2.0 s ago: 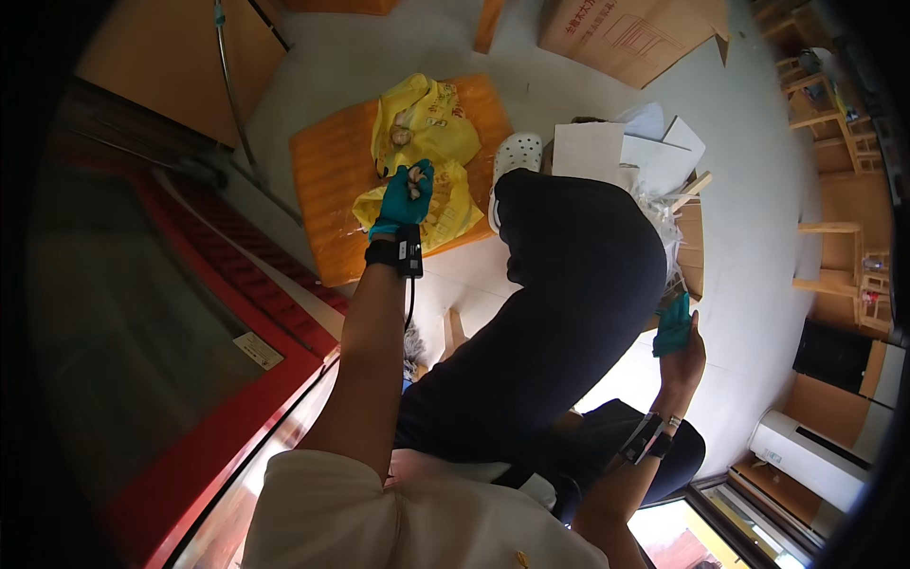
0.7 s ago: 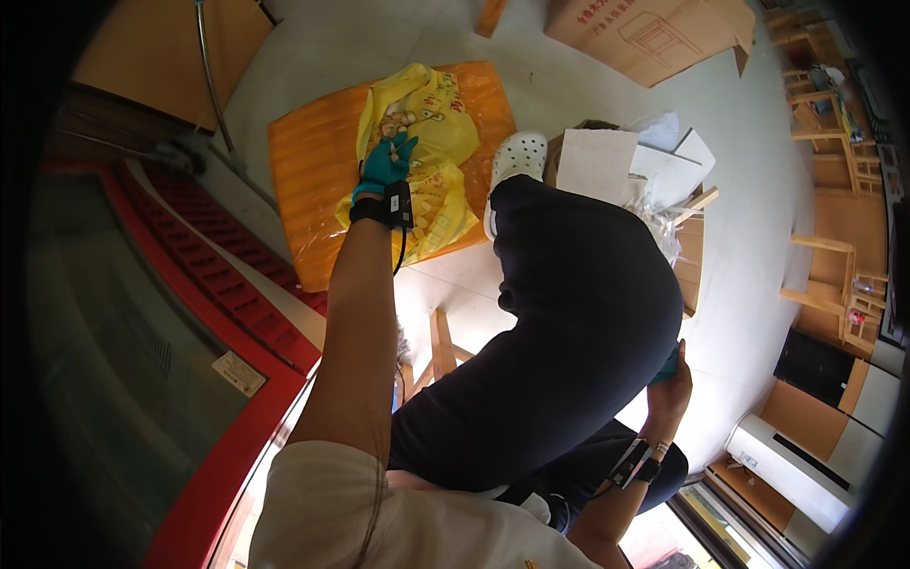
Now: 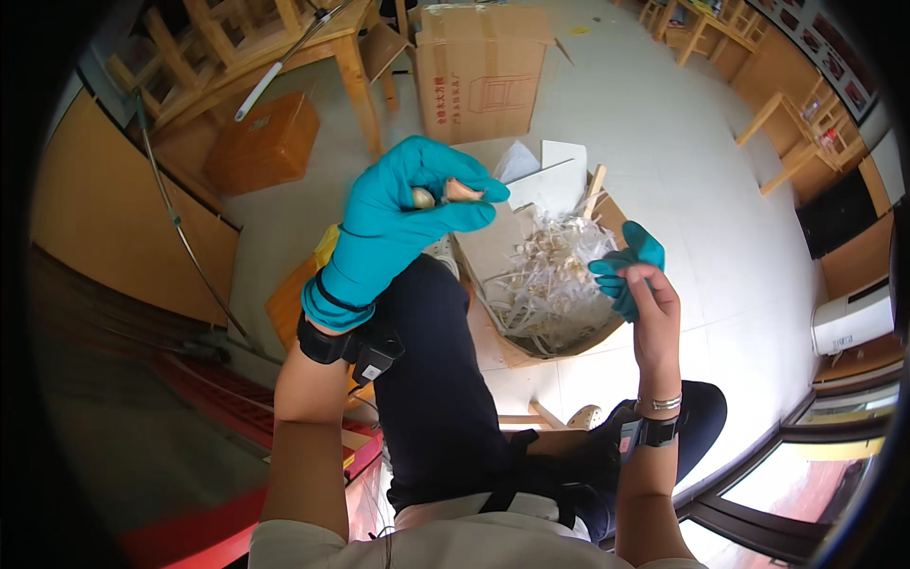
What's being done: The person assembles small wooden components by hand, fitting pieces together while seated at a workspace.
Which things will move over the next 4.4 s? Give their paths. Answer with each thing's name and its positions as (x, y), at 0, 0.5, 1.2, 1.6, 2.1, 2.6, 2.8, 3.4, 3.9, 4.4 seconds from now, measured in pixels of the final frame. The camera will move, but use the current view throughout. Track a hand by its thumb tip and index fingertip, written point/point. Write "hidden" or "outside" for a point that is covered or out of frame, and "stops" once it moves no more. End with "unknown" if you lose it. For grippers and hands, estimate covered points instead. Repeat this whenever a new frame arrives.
garlic cloves: (458, 191) (659, 266) (659, 271) (656, 269) (656, 272) (647, 250) (634, 249) stops
loose teal rubber glove: (626, 269) (687, 271) (682, 274) (671, 277) (681, 275) (665, 272) (666, 270) (649, 242) (665, 246) (664, 248)
left hand: (480, 213)/(474, 175) (657, 284)/(667, 255) (652, 281)/(664, 259) (647, 278)/(659, 261) (649, 280)/(658, 266) (649, 262)/(649, 248) (637, 259)/(635, 247) (623, 248)/(630, 239) (636, 253)/(631, 246) (636, 252)/(631, 244)
right hand: (632, 274)/(622, 273) (669, 274)/(662, 267) (669, 275)/(663, 274) (664, 267)/(648, 278) (665, 272)/(659, 272) (655, 268)/(649, 274) (636, 263)/(636, 269) (633, 244)/(624, 251) (640, 248)/(636, 250) (640, 253)/(637, 253)

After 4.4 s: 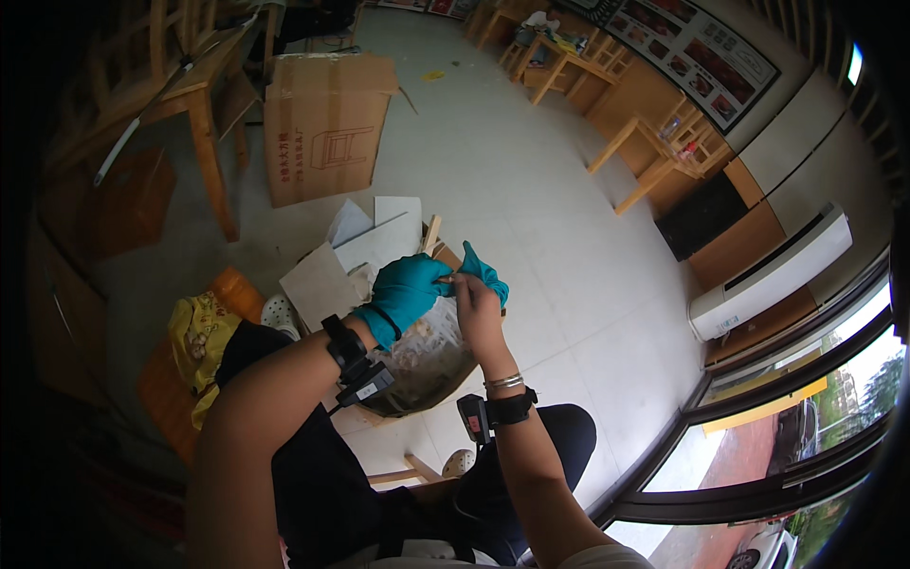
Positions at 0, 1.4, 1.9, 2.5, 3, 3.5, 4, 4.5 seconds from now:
garlic cloves: (446, 279) (447, 286) (449, 288) (449, 286) (458, 275) (444, 245) (446, 257) (443, 263)
loose teal rubber glove: (482, 275) (483, 277) (474, 277) (490, 279) (496, 274) (496, 277) (482, 254) (485, 253)
left hand: (451, 282)/(447, 273) (445, 290)/(442, 281) (452, 294)/(449, 284) (450, 292)/(447, 283) (454, 281)/(455, 273) (447, 249)/(457, 245) (444, 265)/(451, 251) (443, 270)/(448, 255)
right hand: (457, 281)/(454, 280) (453, 287)/(455, 283) (456, 287)/(454, 290) (459, 289)/(461, 288) (465, 282)/(468, 281) (476, 274)/(474, 277) (454, 258)/(454, 258) (452, 266)/(453, 260)

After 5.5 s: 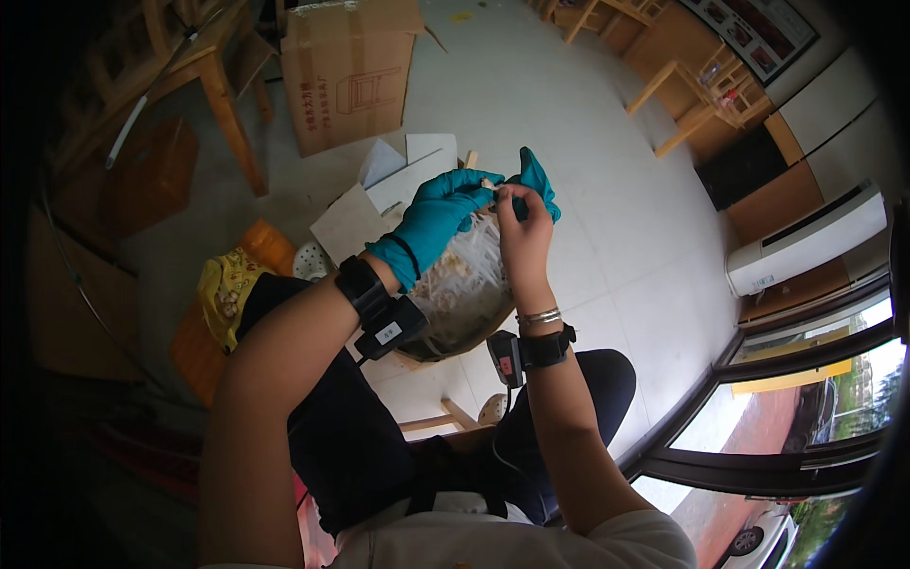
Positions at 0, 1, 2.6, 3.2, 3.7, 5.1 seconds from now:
garlic cloves: (489, 185) (480, 178) (447, 243) (437, 240) (441, 233) (506, 235)
loose teal rubber glove: (533, 184) (518, 192) (465, 232) (470, 231) (475, 217) (530, 222)
left hand: (486, 187)/(492, 182) (479, 181)/(487, 176) (446, 252)/(447, 235) (435, 249)/(436, 232) (435, 243)/(439, 225) (515, 246)/(510, 243)
right hand: (503, 192)/(504, 193) (497, 190)/(496, 202) (459, 241)/(450, 241) (463, 243)/(457, 243) (453, 234)/(448, 232) (513, 239)/(517, 237)

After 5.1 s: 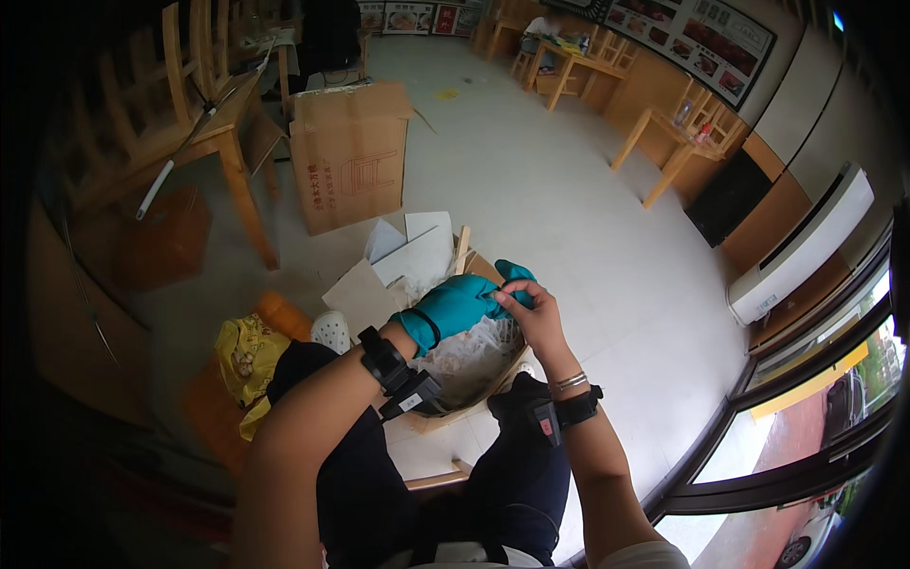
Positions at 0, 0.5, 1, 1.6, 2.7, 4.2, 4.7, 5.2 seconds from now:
garlic cloves: (495, 293) (492, 281) (492, 271) (492, 277) (472, 251) (478, 242) (476, 247) (484, 256)
loose teal rubber glove: (515, 280) (509, 269) (518, 256) (507, 261) (491, 250) (500, 239) (501, 239) (489, 342)
left hand: (502, 301)/(499, 300) (493, 284)/(493, 281) (491, 276)/(496, 273) (496, 280)/(493, 287) (474, 261)/(472, 246) (481, 250)/(481, 232) (474, 254)/(476, 238) (485, 265)/(487, 247)
right hand: (501, 296)/(504, 294) (494, 285)/(497, 282) (495, 274)/(499, 270) (497, 276)/(499, 277) (480, 254)/(475, 252) (489, 242)/(485, 242) (485, 254)/(484, 249) (495, 336)/(487, 336)

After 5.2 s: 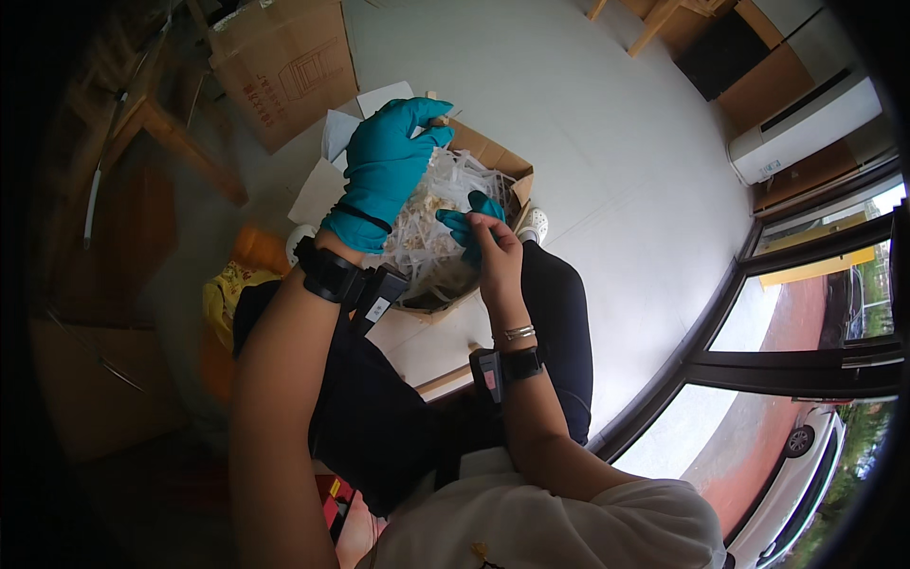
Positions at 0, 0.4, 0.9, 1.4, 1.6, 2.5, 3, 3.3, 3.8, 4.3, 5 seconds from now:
garlic cloves: (441, 121) (448, 124) (433, 122) (436, 128) (441, 131) (424, 103) (427, 103) (431, 105) (454, 108) (434, 110) (437, 112)
loose teal rubber glove: (472, 223) (496, 244) (469, 114) (486, 113) (492, 112) (470, 118) (445, 134) (446, 137) (472, 121) (479, 105) (476, 108)
left hand: (444, 132)/(443, 108) (452, 134)/(455, 108) (437, 135)/(438, 109) (439, 137)/(438, 114) (444, 138)/(444, 116) (432, 104)/(437, 89) (423, 102)/(429, 95) (430, 112)/(429, 97) (461, 118)/(464, 95) (433, 120)/(436, 96) (430, 123)/(441, 95)
right hand: (478, 214)/(469, 215) (495, 247)/(485, 246) (447, 129)/(441, 128) (450, 139)/(452, 138) (454, 143)/(460, 143) (452, 126)/(456, 132) (438, 108)/(424, 124) (441, 114)/(428, 125) (460, 109)/(461, 124) (449, 115)/(448, 115) (447, 125)/(447, 120)

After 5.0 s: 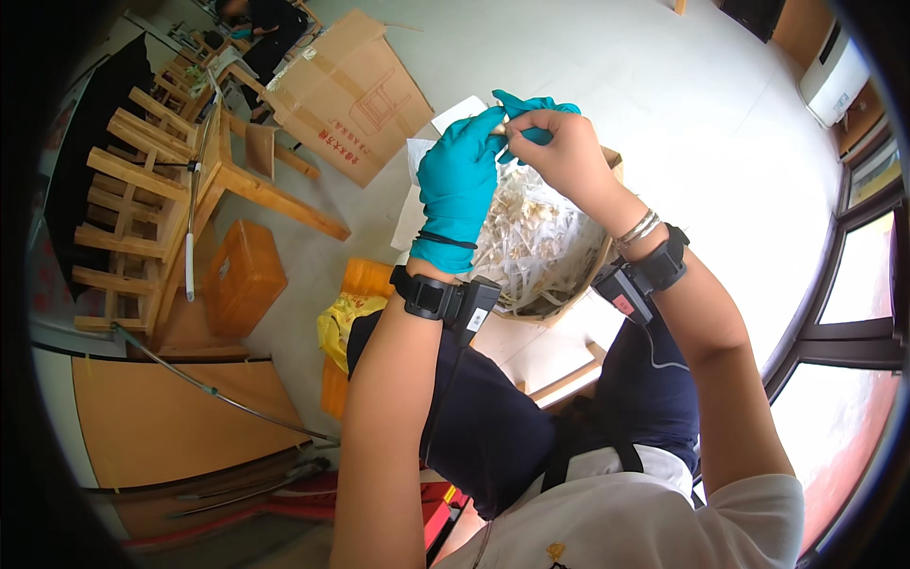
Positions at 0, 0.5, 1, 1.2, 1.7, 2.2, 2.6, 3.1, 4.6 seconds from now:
garlic cloves: (500, 128) (497, 121) (529, 150) (532, 139) (522, 124) (448, 105) (456, 99) (457, 102) (487, 123)
loose teal rubber glove: (536, 115) (532, 109) (540, 122) (536, 124) (529, 114) (501, 72) (488, 63) (490, 69) (500, 87)
left hand: (497, 139)/(499, 110) (503, 131)/(498, 105) (511, 140)/(513, 133) (515, 131)/(513, 143) (511, 130)/(508, 121) (444, 110)/(452, 87) (455, 111)/(456, 81) (467, 109)/(456, 93) (488, 136)/(479, 116)
right hand: (513, 139)/(512, 133) (512, 129)/(513, 130) (529, 143)/(526, 142) (532, 143)/(531, 142) (526, 129)/(525, 129) (481, 96)/(480, 92) (462, 104)/(463, 98) (470, 105)/(470, 101) (499, 119)/(495, 117)

